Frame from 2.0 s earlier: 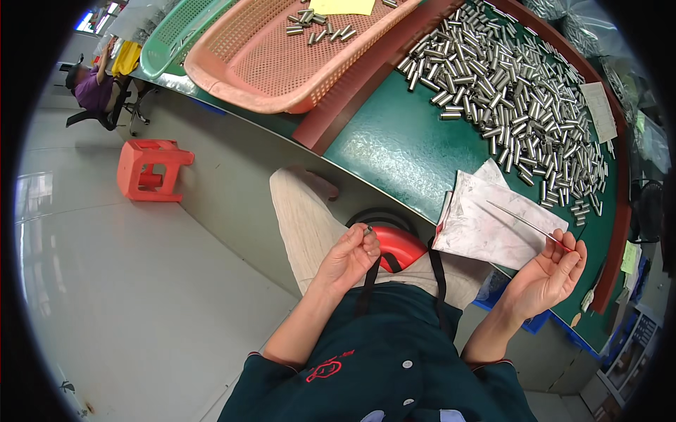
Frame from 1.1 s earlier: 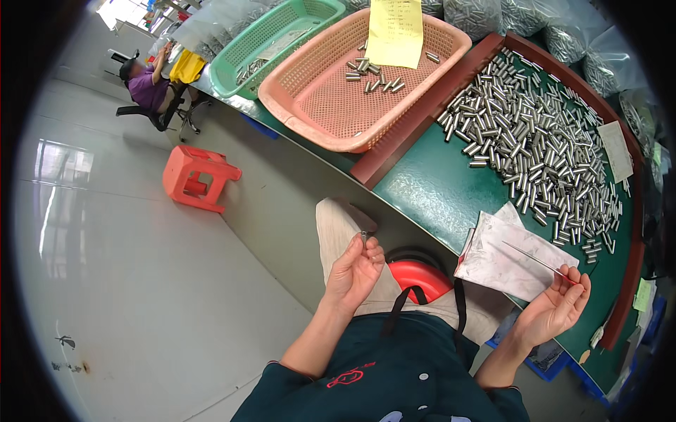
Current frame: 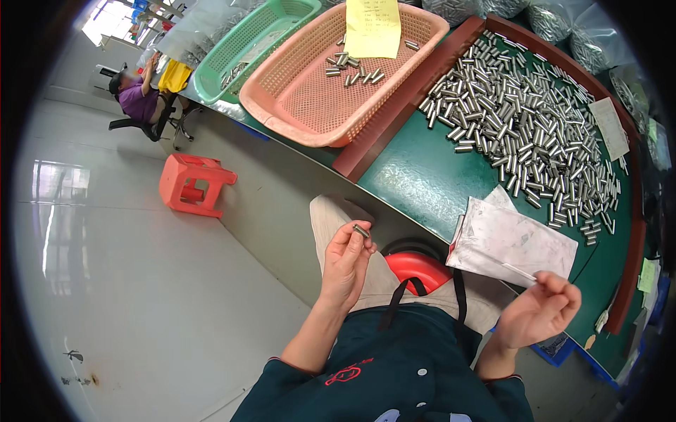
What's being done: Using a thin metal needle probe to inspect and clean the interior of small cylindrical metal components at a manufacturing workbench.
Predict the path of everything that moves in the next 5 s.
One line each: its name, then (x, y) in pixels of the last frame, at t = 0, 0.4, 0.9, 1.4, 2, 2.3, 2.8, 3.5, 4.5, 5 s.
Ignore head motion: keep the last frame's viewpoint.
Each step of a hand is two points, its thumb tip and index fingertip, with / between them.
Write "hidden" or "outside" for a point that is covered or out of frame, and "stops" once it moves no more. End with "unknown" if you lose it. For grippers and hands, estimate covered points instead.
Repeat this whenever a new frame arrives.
thin metal needle probe with red handle: (507, 266) (409, 272) (402, 270) (407, 267) (404, 270) (405, 270) (419, 264) (409, 272) (501, 251) (518, 245)
small steel cylinder: (361, 231) (369, 240) (370, 244) (370, 244) (368, 242) (370, 242) (368, 241) (371, 241) (356, 234) hidden
left hand: (354, 233)/(363, 225) (363, 241)/(371, 233) (365, 246)/(372, 238) (365, 246)/(374, 241) (363, 244)/(372, 239) (363, 244)/(373, 238) (361, 242)/(371, 239) (364, 242)/(374, 236) (350, 234)/(348, 227) (372, 121)/(375, 102)
right hand: (557, 303)/(561, 285) (447, 307)/(451, 299) (437, 300)/(444, 296) (441, 296)/(446, 293) (445, 301)/(449, 293) (445, 300)/(448, 291) (460, 299)/(468, 293) (445, 302)/(450, 292) (546, 294)/(550, 281) (556, 280)/(561, 272)

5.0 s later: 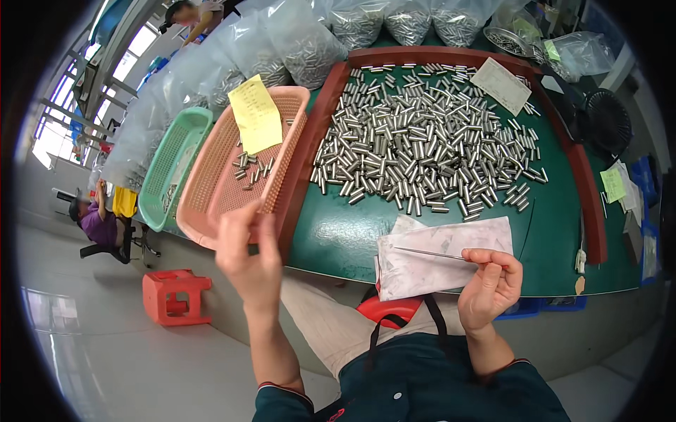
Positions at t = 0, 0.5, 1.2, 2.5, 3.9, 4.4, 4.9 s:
thin metal needle probe with red handle: (436, 254) (436, 256) (398, 311) (356, 316) (353, 314) (354, 316) (349, 318)
left hand: (266, 217)/(259, 204) (386, 203)/(382, 194) (333, 304)/(330, 293) (344, 309)/(343, 304) (345, 304)/(336, 298) (347, 308)/(339, 304) (341, 305)/(334, 301)
right hand: (492, 264)/(493, 254) (480, 272)/(483, 266) (439, 338)/(449, 332) (373, 345)/(376, 332) (378, 346)/(374, 339) (369, 355)/(370, 343) (366, 358)/(361, 347)

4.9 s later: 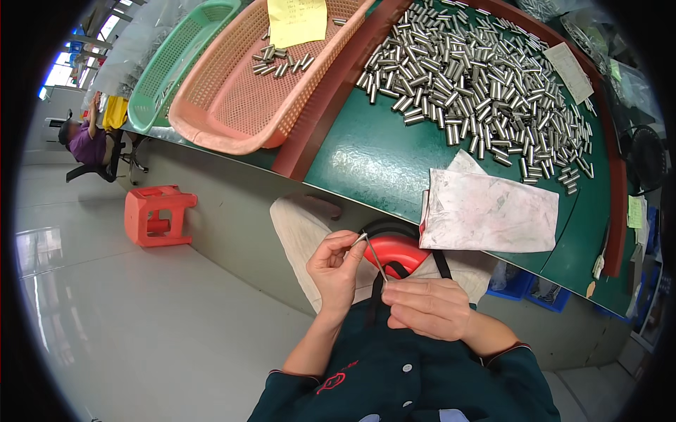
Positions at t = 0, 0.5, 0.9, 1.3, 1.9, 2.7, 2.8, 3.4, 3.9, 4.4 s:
thin metal needle probe with red handle: (378, 264) (384, 260) (385, 260) (389, 258) (396, 265) (390, 265) (389, 266) (382, 261) (406, 267) (518, 207)
small steel cylinder: (361, 238) (356, 235) (359, 237) (358, 238) (348, 235) (361, 242) (361, 241) (351, 238) (341, 228) hidden
left hand: (359, 244)/(351, 237) (354, 242)/(346, 234) (359, 246)/(351, 237) (357, 248)/(350, 236) (340, 238)/(340, 230) (351, 244)/(357, 240) (351, 244)/(358, 239) (343, 242)/(349, 235) (331, 233)/(334, 226) (436, 197)/(439, 190)
right hand: (389, 317)/(390, 304) (403, 317)/(406, 308) (399, 313)/(403, 303) (407, 300)/(417, 285) (422, 323)/(434, 311) (411, 306)/(421, 296) (409, 307)/(419, 297) (405, 302)/(415, 287) (444, 315)/(456, 305) (564, 234)/(566, 217)

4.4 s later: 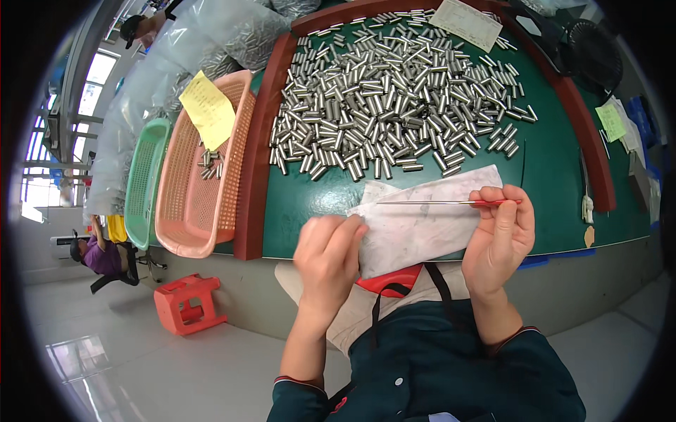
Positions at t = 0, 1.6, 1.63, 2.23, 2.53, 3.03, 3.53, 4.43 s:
small steel cylinder: hidden (324, 286) (324, 285) (333, 289) (335, 287) (331, 276) stops
left hand: (353, 231)/(349, 226) (314, 286)/(320, 284) (314, 286)/(321, 284) (322, 287)/(333, 287) (324, 285)/(335, 285) (322, 281)/(327, 276) (326, 283)/(328, 275) (329, 285)/(324, 279)

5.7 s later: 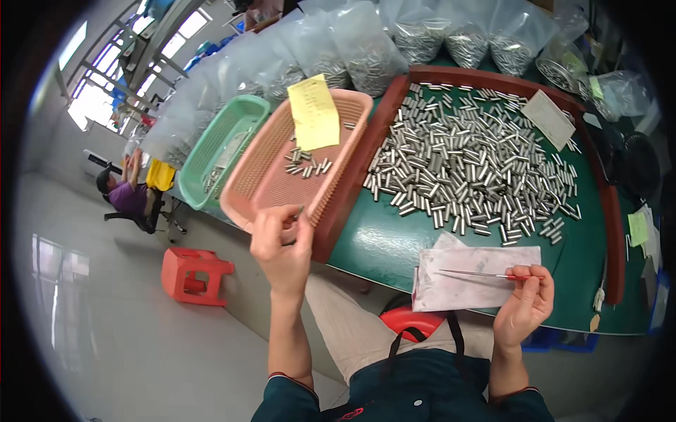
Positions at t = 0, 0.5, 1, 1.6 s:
small steel cylinder: (302, 212) (285, 200) (291, 200) hidden
left hand: (297, 219)/(293, 213) (290, 203)/(285, 196) (300, 199)/(290, 200) (359, 216)/(354, 213)

